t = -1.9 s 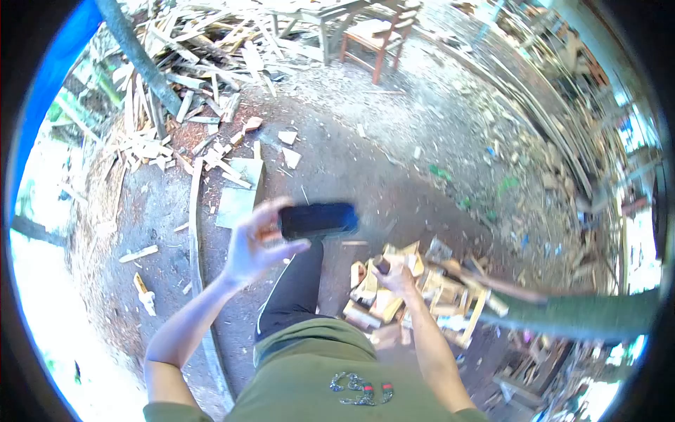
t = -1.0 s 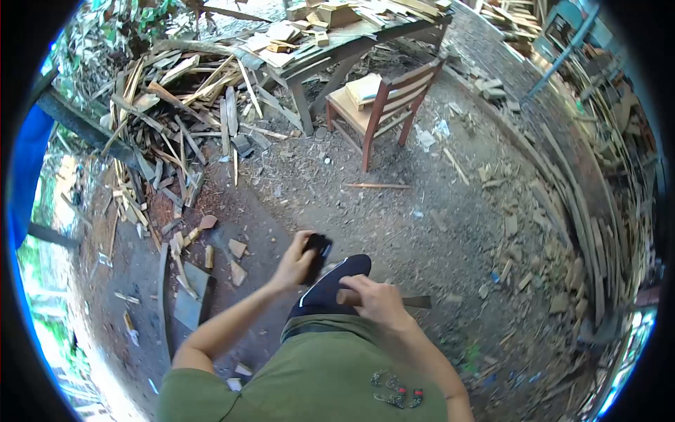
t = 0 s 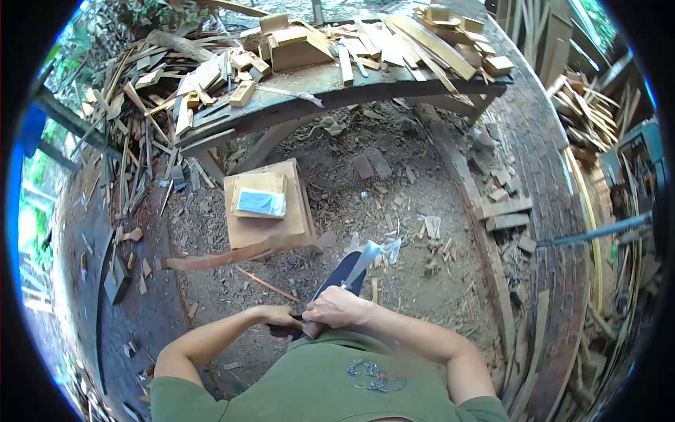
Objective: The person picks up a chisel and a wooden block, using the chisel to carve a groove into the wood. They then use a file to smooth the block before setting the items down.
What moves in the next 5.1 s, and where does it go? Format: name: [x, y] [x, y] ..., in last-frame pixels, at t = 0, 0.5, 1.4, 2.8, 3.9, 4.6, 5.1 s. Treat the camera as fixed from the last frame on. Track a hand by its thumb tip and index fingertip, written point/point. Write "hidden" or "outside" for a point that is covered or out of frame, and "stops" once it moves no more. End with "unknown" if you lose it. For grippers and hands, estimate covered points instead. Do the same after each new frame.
black smartphone: [286, 326] [371, 215] hidden hidden hidden hidden hidden
wide chisel with brown wooden handle: [345, 286] [398, 171] [405, 107] [309, 72] [349, 46] [388, 36] [407, 47]
thin metal blade with pink wrapped handle: [291, 94] [291, 94] [291, 94] [291, 94] [291, 94] [349, 43] [359, 41]
left hand: [302, 326]/[292, 334] [384, 210]/[378, 222] [422, 116]/[425, 121] [307, 82]/[309, 82] [301, 95]/[297, 108] [351, 47]/[350, 51] [343, 64]/[342, 68]
right hand: [322, 319]/[312, 316] [404, 188]/[398, 187] [427, 107]/[426, 109] [306, 66]/[309, 67] [346, 39]/[343, 37] [379, 32]/[381, 25] [413, 43]/[408, 39]

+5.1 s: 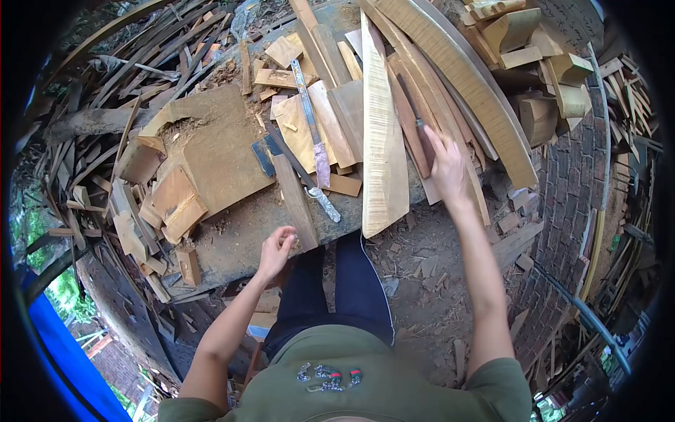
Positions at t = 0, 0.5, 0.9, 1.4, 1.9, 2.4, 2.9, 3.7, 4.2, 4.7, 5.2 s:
wide chisel with brown wooden handle: [420, 124] [417, 122] [417, 122] [417, 122] [412, 122] [384, 136] [139, 242] [120, 256] [121, 252] [134, 250] [122, 254]
long pale tapered board: [382, 137] [382, 137] [348, 151] [339, 157] [362, 114] stops
straight brown wooden stick: [294, 203] [294, 203] [294, 203] [294, 203] [294, 203] [294, 203] [294, 203] [294, 203] [294, 197] [252, 233] [230, 235]
left hand: [292, 237]/[293, 231] [133, 243]/[118, 227] [167, 232]/[171, 231] [174, 231]/[172, 224] [174, 232]/[173, 229] [174, 231]/[176, 229] [182, 259]/[175, 254] [129, 248]/[129, 252] [122, 242]/[124, 247] [119, 251]/[123, 256] [109, 258]/[112, 250]
right hand: [437, 149]/[426, 130] [398, 190]/[390, 186] [362, 201]/[362, 192] [356, 217]/[370, 204] [414, 156]/[432, 146] [396, 174]/[394, 170] [177, 248]/[156, 227] [359, 206]/[379, 195] [291, 213]/[303, 194] [249, 245]/[255, 233] [225, 245]/[235, 235]

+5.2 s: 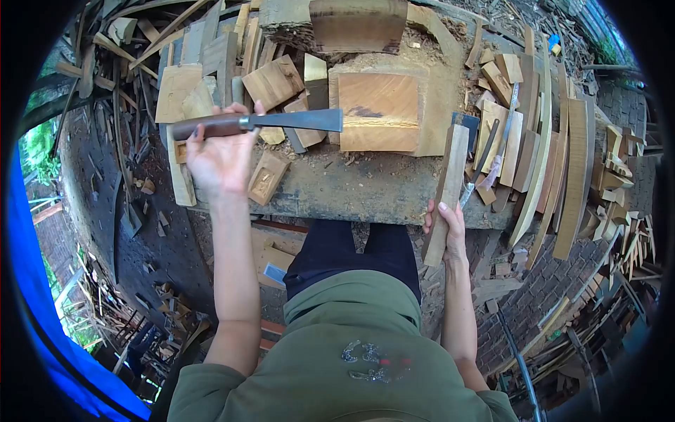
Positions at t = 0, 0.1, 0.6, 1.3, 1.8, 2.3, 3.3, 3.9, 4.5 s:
wide chisel with brown wooden handle: [249, 122] [234, 117] [269, 107] [403, 183] [315, 74] [316, 142] [405, 195] [425, 197] [429, 186]
straight brown wooden stick: [446, 195] [444, 195] [435, 196] [445, 181] [450, 176] stops
square wooden block with groove: [379, 112] [379, 112] [379, 112] [379, 112] [379, 113] [375, 106] [379, 107] [393, 116] [393, 109]
left hand: [202, 115]/[215, 105] [192, 118]/[200, 102] [271, 72]/[263, 75] [445, 218]/[426, 210] [348, 76]/[330, 53] [352, 142]/[328, 137] [353, 91]/[345, 69] [365, 99]/[366, 79] [369, 91]/[371, 69]
right hand: [441, 203]/[439, 195] [440, 205]/[438, 196] [427, 206]/[430, 194] [430, 194]/[443, 188] [405, 139]/[426, 134] [411, 86]/[413, 66] [402, 227]/[422, 199] [427, 211]/[426, 183] [431, 198]/[426, 170]

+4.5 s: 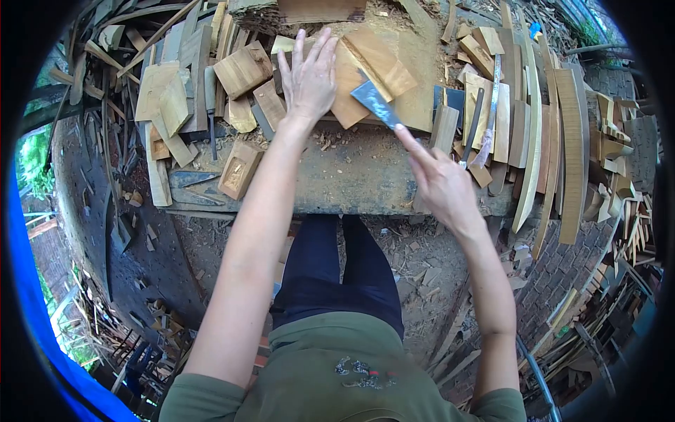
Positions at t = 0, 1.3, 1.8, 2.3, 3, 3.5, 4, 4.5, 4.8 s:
wide chisel with brown wooden handle: [406, 137] [410, 134] [419, 143] [407, 132] [403, 130] [411, 134] [398, 106] [397, 108] [407, 112]
left hand: [334, 56]/[335, 35] [330, 67]/[326, 39] [331, 64]/[332, 36] [329, 65]/[323, 41] [332, 63]/[333, 38] [332, 61]/[329, 36] [334, 61]/[333, 36] [330, 61]/[326, 37] [328, 60]/[319, 36]
right hand: [414, 163]/[403, 128] [415, 154]/[405, 120] [421, 157]/[412, 123] [413, 154]/[404, 117] [402, 154]/[399, 116] [416, 158]/[407, 120] [400, 126]/[393, 91] [402, 132]/[393, 97] [413, 141]/[403, 108]

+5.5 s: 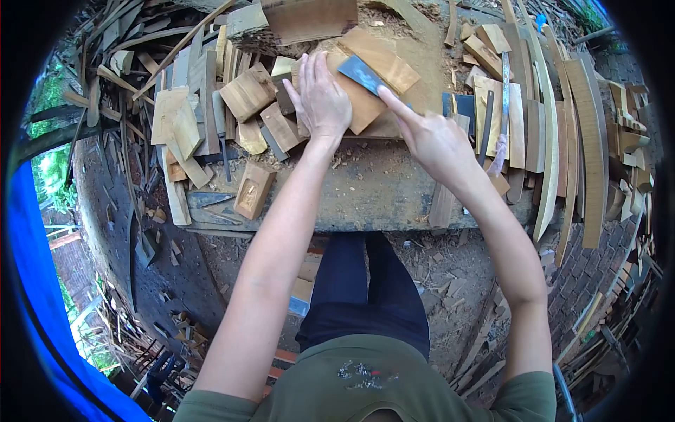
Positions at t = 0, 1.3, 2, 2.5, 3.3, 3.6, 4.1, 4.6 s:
wide chisel with brown wooden handle: [392, 100] [417, 125] [398, 104] [418, 126] [432, 137] [432, 139] [403, 103] [404, 104]
right hand: [407, 126]/[389, 92] [426, 148]/[411, 114] [406, 125]/[391, 91] [430, 154]/[415, 117] [442, 160]/[427, 125] [432, 152]/[420, 116] [418, 128]/[403, 91] [415, 129]/[398, 95]

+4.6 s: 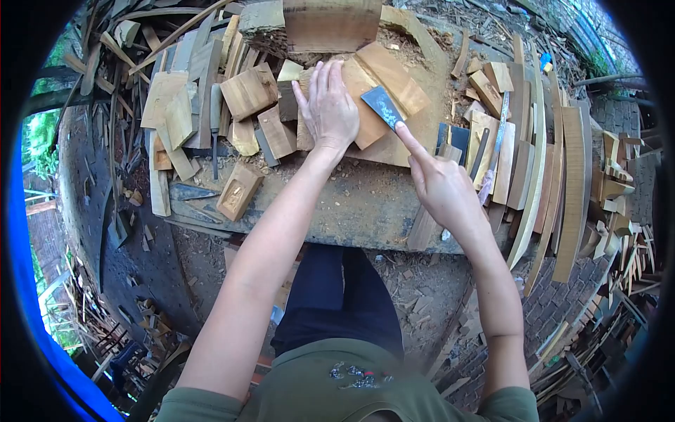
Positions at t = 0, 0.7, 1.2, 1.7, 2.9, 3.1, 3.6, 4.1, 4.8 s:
wide chisel with brown wooden handle: [408, 136] [396, 120] [415, 148] [409, 138] [397, 120] [387, 102] [393, 118] [402, 136] [419, 120]
square wooden block with groove: [373, 95] [373, 96] [374, 97] [375, 96] [377, 99] [378, 100] [379, 100] [380, 100] [373, 138]
left hand: [343, 85]/[339, 61] [342, 84]/[338, 61] [343, 87]/[339, 62] [343, 85]/[339, 62] [344, 83]/[334, 61] [344, 85]/[336, 64] [345, 81]/[339, 65] [345, 84]/[337, 65] [360, 208]/[342, 181]
right hand: [414, 163]/[405, 127] [401, 140]/[393, 101] [418, 169]/[410, 131] [414, 165]/[406, 127] [402, 141]/[395, 109] [393, 123]/[385, 90] [397, 142]/[391, 109] [406, 158]/[399, 122] [410, 133]/[426, 106]

